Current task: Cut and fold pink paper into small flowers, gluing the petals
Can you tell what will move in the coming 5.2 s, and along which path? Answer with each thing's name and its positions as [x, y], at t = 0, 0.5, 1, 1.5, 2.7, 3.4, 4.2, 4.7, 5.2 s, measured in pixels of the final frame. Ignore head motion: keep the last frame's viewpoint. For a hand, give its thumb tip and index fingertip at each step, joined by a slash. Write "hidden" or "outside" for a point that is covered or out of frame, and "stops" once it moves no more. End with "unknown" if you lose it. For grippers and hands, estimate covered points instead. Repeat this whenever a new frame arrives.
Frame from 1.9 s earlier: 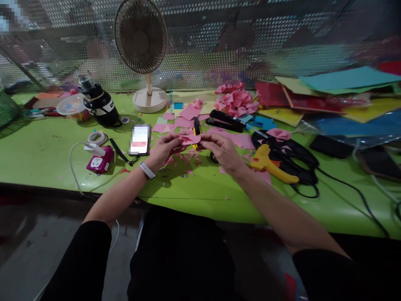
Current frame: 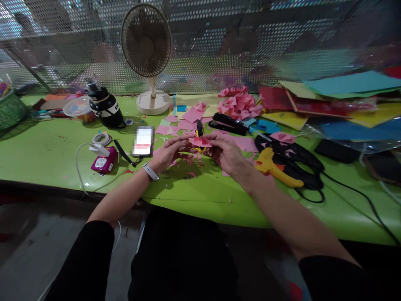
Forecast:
right hand: [207, 143]/[204, 139] [206, 143]/[204, 140] [206, 143]/[204, 140] [207, 144]/[205, 141] [206, 146]/[201, 144] [208, 141]/[203, 135] [204, 147]/[198, 143] [202, 149]/[195, 146] [201, 149]/[196, 150]

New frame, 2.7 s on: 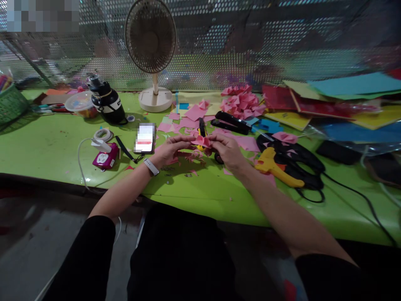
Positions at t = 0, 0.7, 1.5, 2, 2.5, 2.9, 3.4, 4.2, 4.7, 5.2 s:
right hand: [208, 144]/[204, 142] [211, 139]/[205, 133] [207, 144]/[200, 141] [204, 146]/[197, 144] [203, 147]/[198, 147] [202, 145]/[198, 146] [203, 145]/[197, 145] [206, 148]/[197, 142] stops

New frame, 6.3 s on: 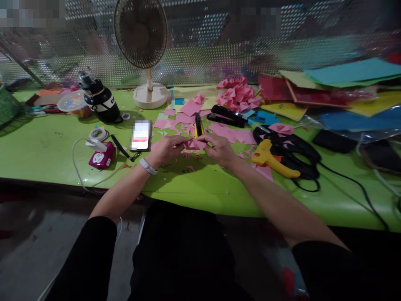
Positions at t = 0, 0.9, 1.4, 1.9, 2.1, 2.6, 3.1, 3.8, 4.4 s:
pink folded paper flower: [196, 144] [195, 143] [194, 146] [194, 142] [195, 141] [193, 136] [194, 132] [192, 132] [193, 153]
left hand: [185, 146]/[193, 142] [186, 144]/[191, 141] [185, 144]/[190, 142] [188, 144]/[191, 144] [191, 145]/[191, 146] [190, 149]/[195, 133] [189, 157]/[192, 131] [188, 143]/[193, 126] [180, 139]/[185, 125]
right hand: [200, 143]/[191, 144] [198, 142]/[191, 141] [199, 144]/[192, 145] [196, 142]/[192, 142] [196, 141]/[192, 141] [192, 150]/[182, 141] [191, 155]/[184, 129] [194, 141]/[189, 129] [200, 153]/[195, 150]

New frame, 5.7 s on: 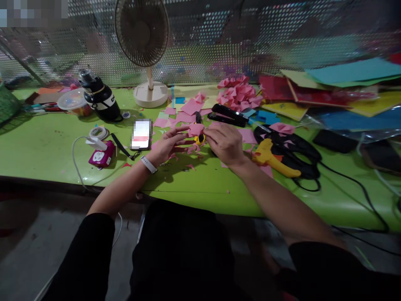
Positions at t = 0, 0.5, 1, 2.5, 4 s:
pink folded paper flower: [196, 130] [192, 132] [195, 136] [194, 139] [195, 142]
left hand: [187, 135]/[189, 128] [186, 137]/[190, 130] [187, 140]/[190, 126] [188, 144]/[192, 133] [188, 146]/[191, 132]
right hand: [205, 134]/[200, 135] [207, 132]/[202, 129] [199, 141]/[200, 128] [197, 142]/[193, 139] [203, 146]/[201, 140]

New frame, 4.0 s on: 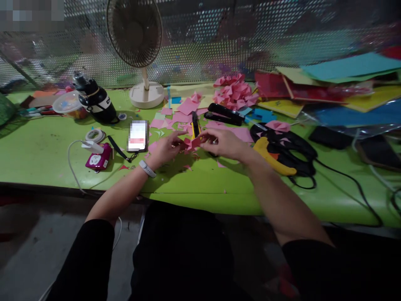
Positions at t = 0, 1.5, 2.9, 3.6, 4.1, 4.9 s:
pink folded paper flower: [192, 144] [193, 135] [193, 137] [192, 139] [189, 141] [184, 132]
left hand: [185, 148]/[187, 134] [182, 136]/[179, 141] [185, 138]/[184, 138] [187, 143]/[186, 136] [190, 144]/[184, 145] [185, 138]/[179, 140]
right hand: [200, 147]/[197, 141] [200, 140]/[198, 132] [209, 143]/[206, 134] [198, 144]/[198, 144] [196, 144]/[193, 144] [260, 165]/[266, 157]

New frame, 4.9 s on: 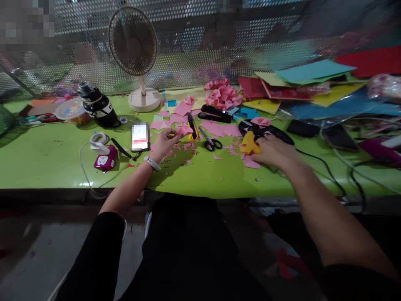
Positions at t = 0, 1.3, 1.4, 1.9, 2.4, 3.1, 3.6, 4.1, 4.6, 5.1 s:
yellow hot glue gun: [252, 146] [197, 143] [198, 141] stops
right hand: [251, 155]/[255, 148] [192, 153]/[199, 148] [191, 152]/[197, 148] [194, 150]/[199, 147] [193, 147]/[200, 146] stops

